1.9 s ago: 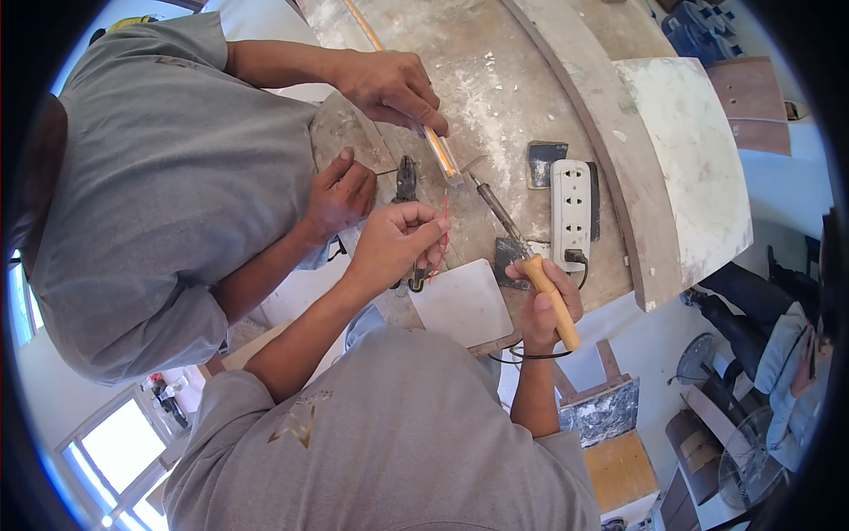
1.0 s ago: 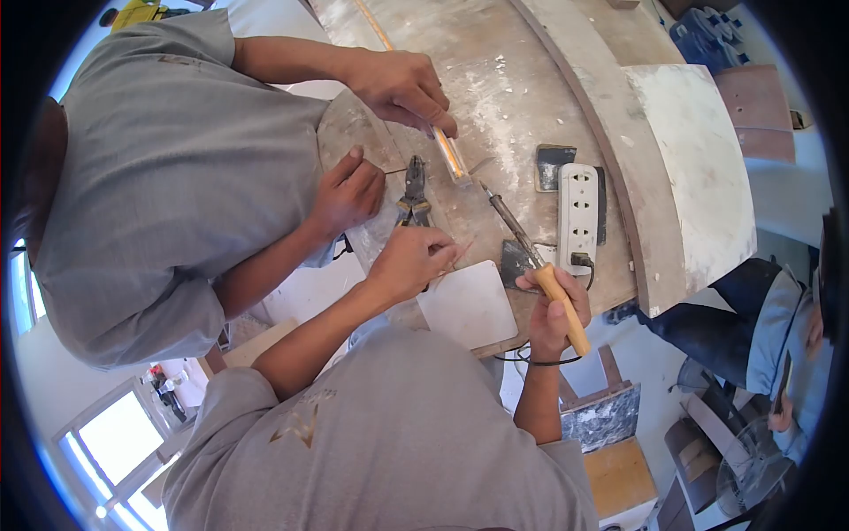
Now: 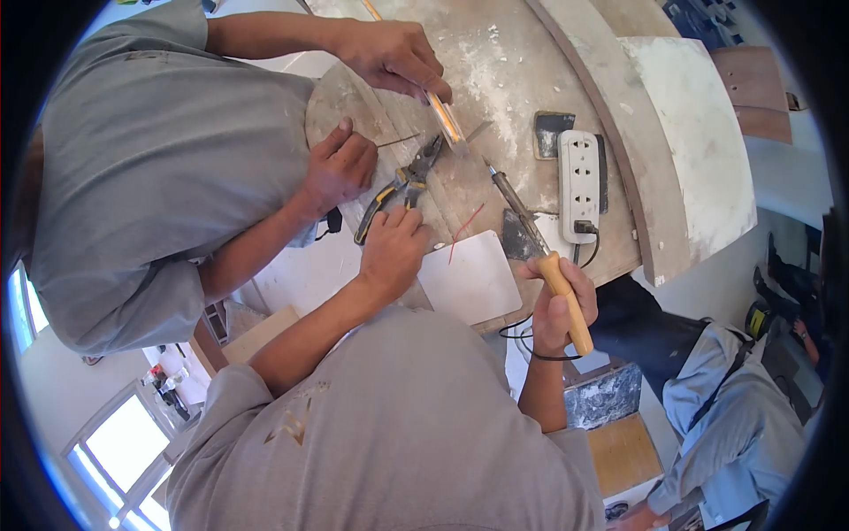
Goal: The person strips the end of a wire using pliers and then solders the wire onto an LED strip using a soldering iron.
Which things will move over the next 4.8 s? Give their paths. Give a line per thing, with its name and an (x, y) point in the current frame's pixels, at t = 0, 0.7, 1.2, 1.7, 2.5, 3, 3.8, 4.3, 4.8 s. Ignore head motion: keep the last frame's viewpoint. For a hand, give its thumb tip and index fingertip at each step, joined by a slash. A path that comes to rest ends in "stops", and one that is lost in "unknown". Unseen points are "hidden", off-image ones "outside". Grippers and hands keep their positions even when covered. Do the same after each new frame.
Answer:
soldering iron with wooden handle: (545, 255) (533, 246) (530, 239) (537, 224) (564, 254) (525, 236) (514, 256) (461, 249) (477, 245)
black and yellow pliers: (406, 183) (431, 179) (431, 179) (431, 179) (431, 179) (431, 179) (425, 185) (393, 215) (394, 214)
thin silver solder wire: hidden (447, 259) (457, 300) (489, 245) (405, 189) (436, 160) hidden hidden hidden
left hand: (422, 243)/(421, 240) (430, 265)/(428, 260) (459, 258)/(454, 191) (488, 247)/(479, 182) (392, 204)/(401, 200) (415, 175)/(414, 176) (414, 221)/(393, 209) (410, 244)/(376, 213) (413, 246)/(378, 214)
right hand: (558, 305)/(563, 255) (482, 288)/(517, 282) (468, 280)/(513, 278) (494, 258)/(526, 261) (593, 326)/(573, 247) (548, 270)/(544, 242) (521, 290)/(533, 268) (468, 272)/(475, 253) (479, 265)/(487, 248)

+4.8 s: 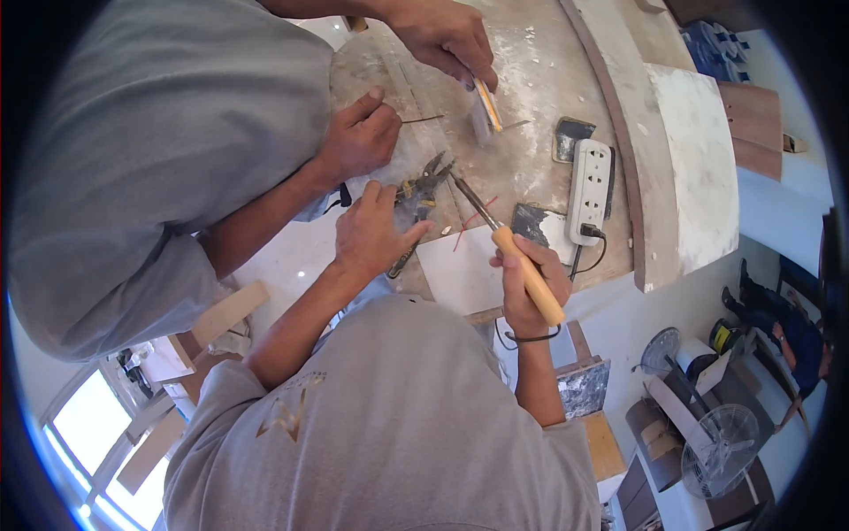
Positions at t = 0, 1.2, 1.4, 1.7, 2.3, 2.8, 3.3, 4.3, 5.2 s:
soldering iron with wooden handle: (501, 235) (503, 236) (492, 236) (484, 238) (476, 230) (476, 237) (572, 249) (548, 224) (544, 226)
black and yellow pliers: (419, 194) (421, 194) (419, 196) (418, 195) (418, 194) (418, 194) (436, 202) (444, 223) (444, 223)
left hand: (427, 229)/(393, 193) (426, 230)/(393, 193) (427, 230)/(394, 193) (427, 229)/(396, 192) (427, 228)/(396, 190) (427, 229)/(396, 190) (445, 188)/(451, 185) (483, 161)/(478, 171) (481, 162)/(473, 169)
right hand: (500, 255)/(510, 240) (499, 244)/(516, 235) (489, 245)/(509, 233) (480, 249)/(500, 238) (476, 245)/(493, 229) (481, 254)/(486, 236) (574, 278)/(590, 256) (560, 257)/(565, 231) (564, 261)/(564, 234)

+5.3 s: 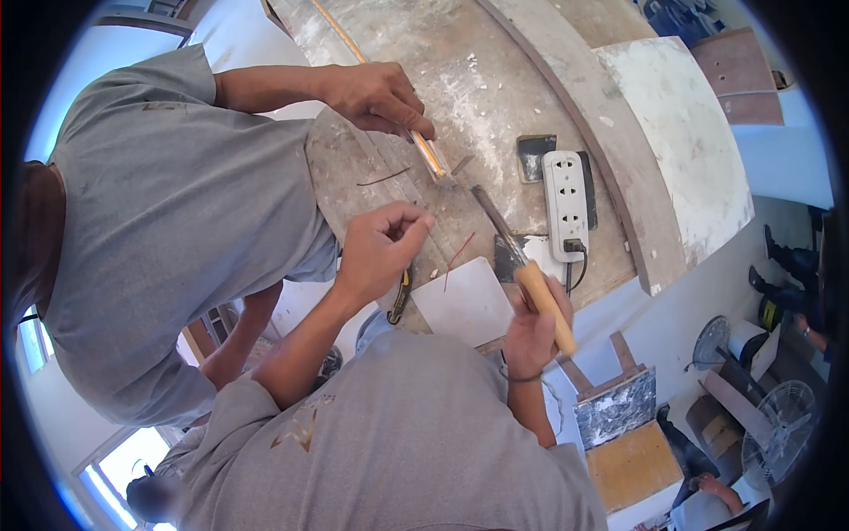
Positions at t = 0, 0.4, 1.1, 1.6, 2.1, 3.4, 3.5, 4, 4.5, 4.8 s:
soldering iron with wooden handle: (524, 267) (555, 266) (492, 263) (481, 259) stops
left hand: (429, 223)/(428, 227) (412, 235)/(415, 236) (413, 215)/(412, 215) (408, 209)/(404, 206) unknown
right hand: (540, 313)/(550, 277) (522, 340)/(529, 314) (491, 301)/(510, 280) (484, 293)/(499, 273) (481, 291)/(496, 269) stops

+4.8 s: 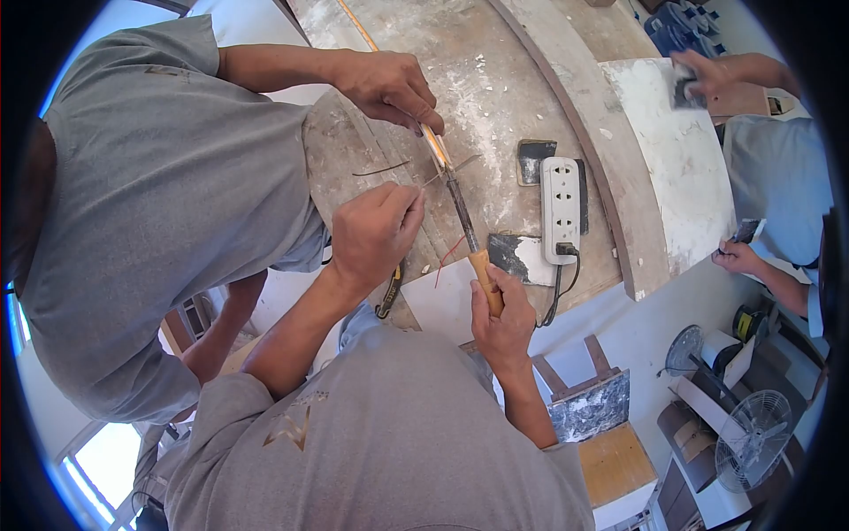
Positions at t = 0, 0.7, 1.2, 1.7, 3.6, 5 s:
soldering iron with wooden handle: (476, 251) (478, 251) (477, 251) (487, 258) (476, 252) (505, 256)
right hand: (477, 287)/(491, 269) (479, 287)/(491, 269) (478, 285)/(491, 268) (486, 295)/(501, 279) (478, 289)/(490, 271) (499, 294)/(522, 277)

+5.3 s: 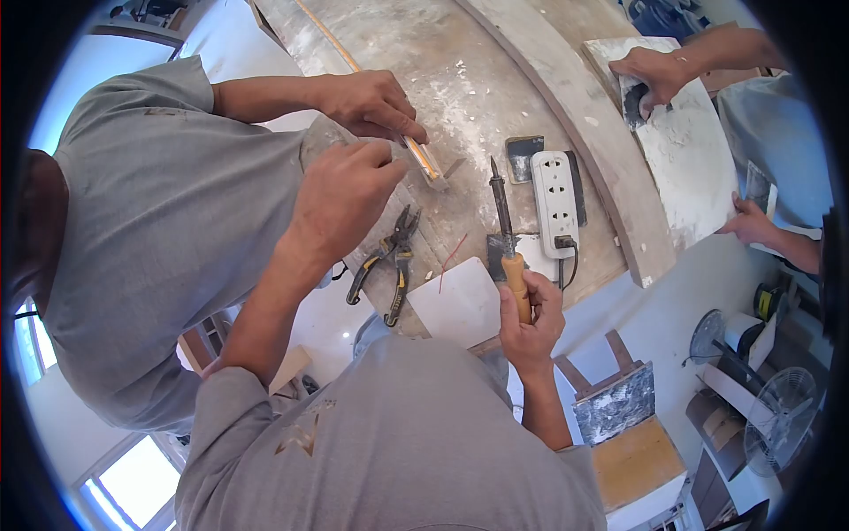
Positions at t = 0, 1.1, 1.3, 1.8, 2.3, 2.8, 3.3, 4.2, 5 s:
soldering iron with wooden handle: (509, 252) (510, 257) (494, 260) (478, 257) stops
left hand: (391, 180)/(395, 173) (399, 206)/(397, 199) (403, 213)/(400, 205) (417, 206)/(417, 206) (418, 209)/(417, 210) unknown
right hand: (506, 292)/(528, 273) (505, 293)/(526, 275) (494, 296)/(512, 276) (481, 289)/(495, 271) (476, 289)/(490, 269) (476, 285)/(488, 266) (474, 286)/(487, 267) (475, 283)/(487, 264) (480, 286)/(493, 268)

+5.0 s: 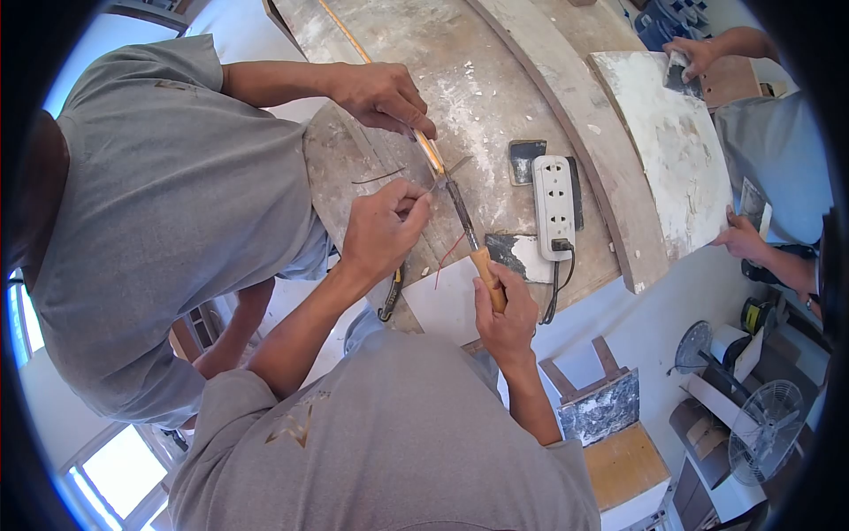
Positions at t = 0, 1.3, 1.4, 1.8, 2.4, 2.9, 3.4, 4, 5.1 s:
soldering iron with wooden handle: (478, 250) (475, 247) (475, 247) (474, 247) (474, 247) (477, 247) (475, 248) (473, 247) (515, 268)
left hand: (426, 200)/(422, 203) (427, 199)/(423, 203) (427, 199)/(422, 202) (427, 200)/(422, 202) (425, 196)/(421, 200) (423, 192)/(418, 190) (425, 194)/(418, 191) (423, 192)/(418, 188) (416, 230)/(414, 226)
right hand: (478, 283)/(493, 265) (478, 281)/(490, 264) (478, 281)/(490, 265) (477, 282)/(490, 264) (477, 279)/(488, 263) (478, 281)/(491, 263) (477, 282)/(490, 265) (476, 280)/(489, 262) (505, 300)/(526, 277)

